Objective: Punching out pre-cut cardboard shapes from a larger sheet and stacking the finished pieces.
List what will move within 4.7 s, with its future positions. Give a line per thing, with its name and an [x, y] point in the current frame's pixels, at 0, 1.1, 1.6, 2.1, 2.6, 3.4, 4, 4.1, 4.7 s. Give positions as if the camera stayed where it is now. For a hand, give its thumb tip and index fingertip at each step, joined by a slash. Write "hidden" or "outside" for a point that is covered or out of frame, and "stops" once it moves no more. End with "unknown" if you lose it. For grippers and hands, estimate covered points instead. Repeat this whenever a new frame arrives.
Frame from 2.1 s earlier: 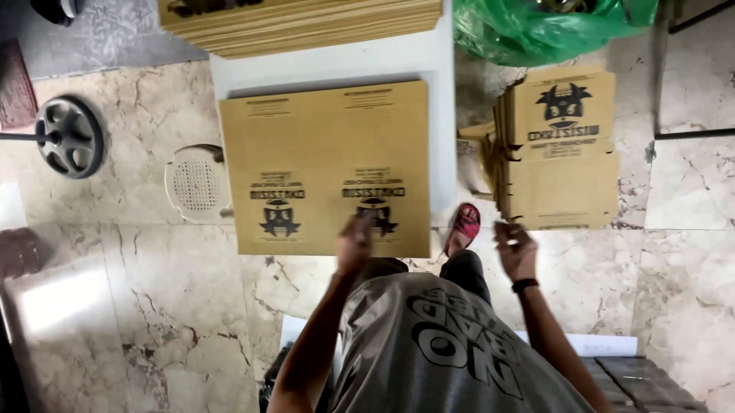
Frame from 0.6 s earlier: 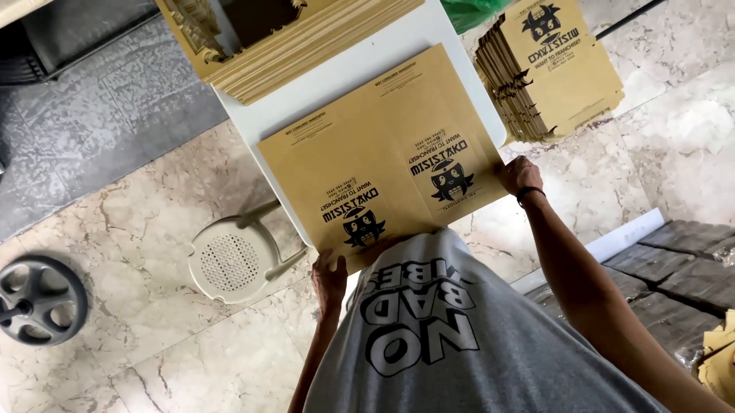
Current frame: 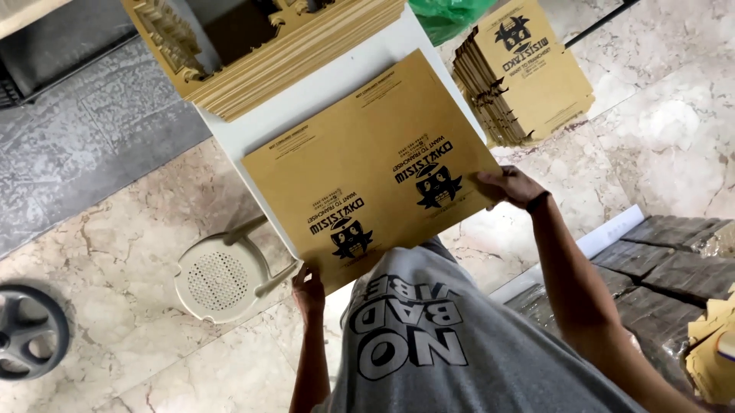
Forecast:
printed pre-cut brown cardboard sheet: [370, 170] [404, 175] [401, 171] [403, 163] [393, 159] [383, 165] [384, 163] [382, 153] [387, 147]
left hand: [313, 268]/[311, 263] [471, 206]/[462, 162] [456, 212]/[460, 163] [459, 200]/[463, 161] [457, 174]/[448, 124] [454, 144]/[424, 103] [466, 147]/[421, 113] [463, 150]/[421, 112] [427, 158]/[422, 109]
right hand: [475, 179]/[474, 181] [476, 215]/[481, 217] [474, 217]/[475, 220] [482, 205]/[483, 210] [477, 175]/[479, 187] [462, 150]/[462, 164] [466, 134]/[468, 157] [466, 134]/[469, 157] [477, 118]/[479, 140]

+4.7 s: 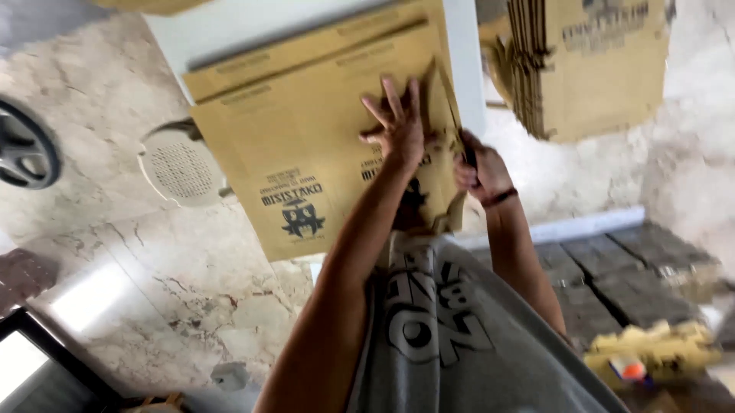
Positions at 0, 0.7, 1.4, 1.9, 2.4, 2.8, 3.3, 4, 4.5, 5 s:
printed pre-cut brown cardboard sheet: [333, 138] [329, 138] [339, 167] [341, 163] [339, 153] [331, 171] [319, 178] [328, 150] [325, 147] [301, 156]
left hand: [404, 135]/[413, 75] [433, 135]/[403, 81] [311, 220]/[307, 180] [342, 222]/[328, 169] [333, 220]/[326, 170] [305, 228]/[292, 177] [298, 224]/[287, 173] [249, 208]/[266, 213] [227, 196]/[262, 204] [235, 189]/[248, 200]
right hand: [465, 124]/[454, 153] [479, 170]/[487, 165] [332, 238]/[339, 235] [336, 234]/[343, 237] [328, 236]/[342, 235] [278, 243]/[280, 257] [265, 251]/[264, 269] [255, 204]/[281, 219] [241, 184]/[270, 199] [226, 187]/[249, 205]

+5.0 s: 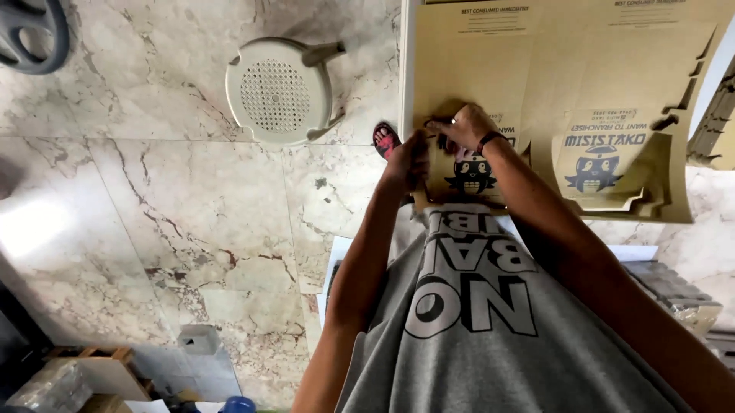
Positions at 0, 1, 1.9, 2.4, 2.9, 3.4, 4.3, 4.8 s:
printed pre-cut brown cardboard sheet: [551, 109] [547, 111] [544, 110] [552, 103] [559, 105] [561, 105] [570, 99] [566, 94]
left hand: [415, 130]/[428, 146] [435, 118]/[441, 141] [441, 178]/[453, 175] [534, 104]/[523, 53] [530, 102]/[530, 33] [525, 107]/[531, 39] [496, 117]/[537, 54] [544, 105]/[531, 92]
right hand: [426, 124]/[447, 151] [418, 120]/[443, 141] [525, 181]/[549, 176] [531, 160]/[523, 178] [550, 137]/[539, 156] [559, 130]/[536, 152] [588, 134]/[580, 151] [558, 130]/[541, 153]

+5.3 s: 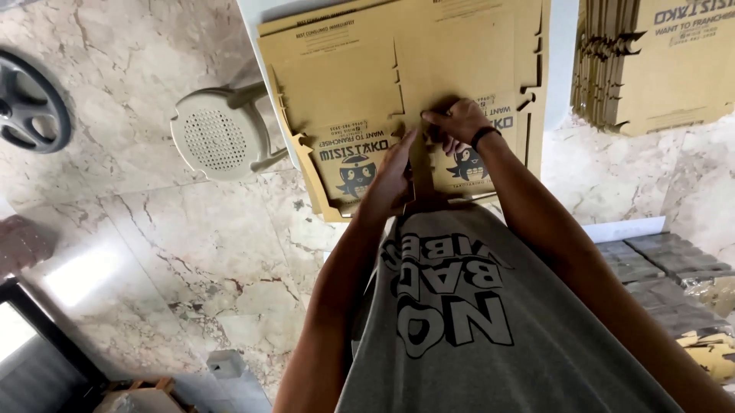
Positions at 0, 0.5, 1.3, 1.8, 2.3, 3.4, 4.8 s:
printed pre-cut brown cardboard sheet: [407, 103] [404, 108] [408, 103] [416, 102] [411, 122] [454, 158] [393, 135]
left hand: [417, 128]/[418, 139] [408, 123]/[423, 139] [405, 123]/[419, 133] [408, 118]/[425, 141] [411, 133]/[413, 152] [453, 104]/[474, 70] [301, 223]/[288, 209]
right hand: [419, 118]/[442, 142] [418, 119]/[440, 144] [398, 104]/[430, 127] [403, 111]/[433, 126] [426, 116]/[444, 140] [457, 223]/[460, 221] [500, 201]/[499, 200]

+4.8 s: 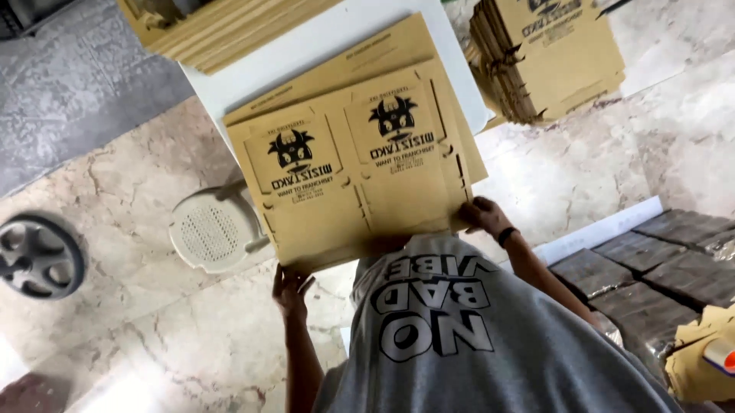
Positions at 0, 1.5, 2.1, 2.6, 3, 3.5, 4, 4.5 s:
printed pre-cut brown cardboard sheet: [354, 170] [362, 142] [356, 140] [355, 143] [354, 142] [356, 139] [362, 136] [366, 150]
left hand: [293, 270]/[279, 262] [442, 178]/[439, 128] [445, 177]/[444, 127] [437, 178]/[446, 130] [461, 182]/[448, 130] [431, 165]/[449, 133] [435, 180]/[447, 134] [395, 186]/[435, 183]
right hand: [466, 199]/[469, 201] [475, 178]/[477, 172] [474, 176]/[476, 174] [472, 176]/[472, 175] [465, 163]/[477, 182] [469, 175]/[488, 189] [481, 161]/[479, 179] [423, 200]/[418, 215]

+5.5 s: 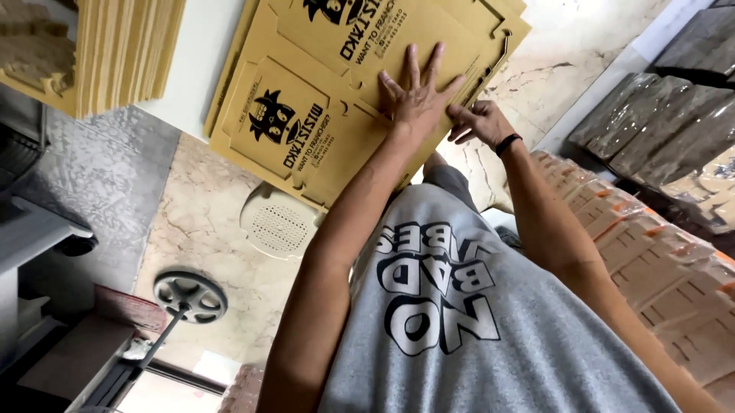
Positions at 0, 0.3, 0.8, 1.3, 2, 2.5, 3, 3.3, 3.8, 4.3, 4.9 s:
printed pre-cut brown cardboard sheet: [362, 89] [359, 94] [358, 88] [356, 86] [349, 93] [360, 70] [358, 76] [369, 62] [357, 59] [364, 60] [370, 50]
left hand: [411, 93]/[463, 70] [417, 98]/[462, 69] [409, 101]/[448, 56] [393, 96]/[446, 55] [406, 93]/[449, 52] [483, 89]/[473, 63] [482, 91]/[475, 81] [494, 85]/[480, 88] outside outside outside
right hand: [447, 106]/[450, 123] [445, 112]/[456, 136] [422, 138]/[429, 156] [428, 124]/[430, 146] [427, 122]/[424, 131] [438, 118]/[443, 121] [536, 23]/[515, 19] outside outside/[468, 6] outside/[471, 20] outside/[470, 30]

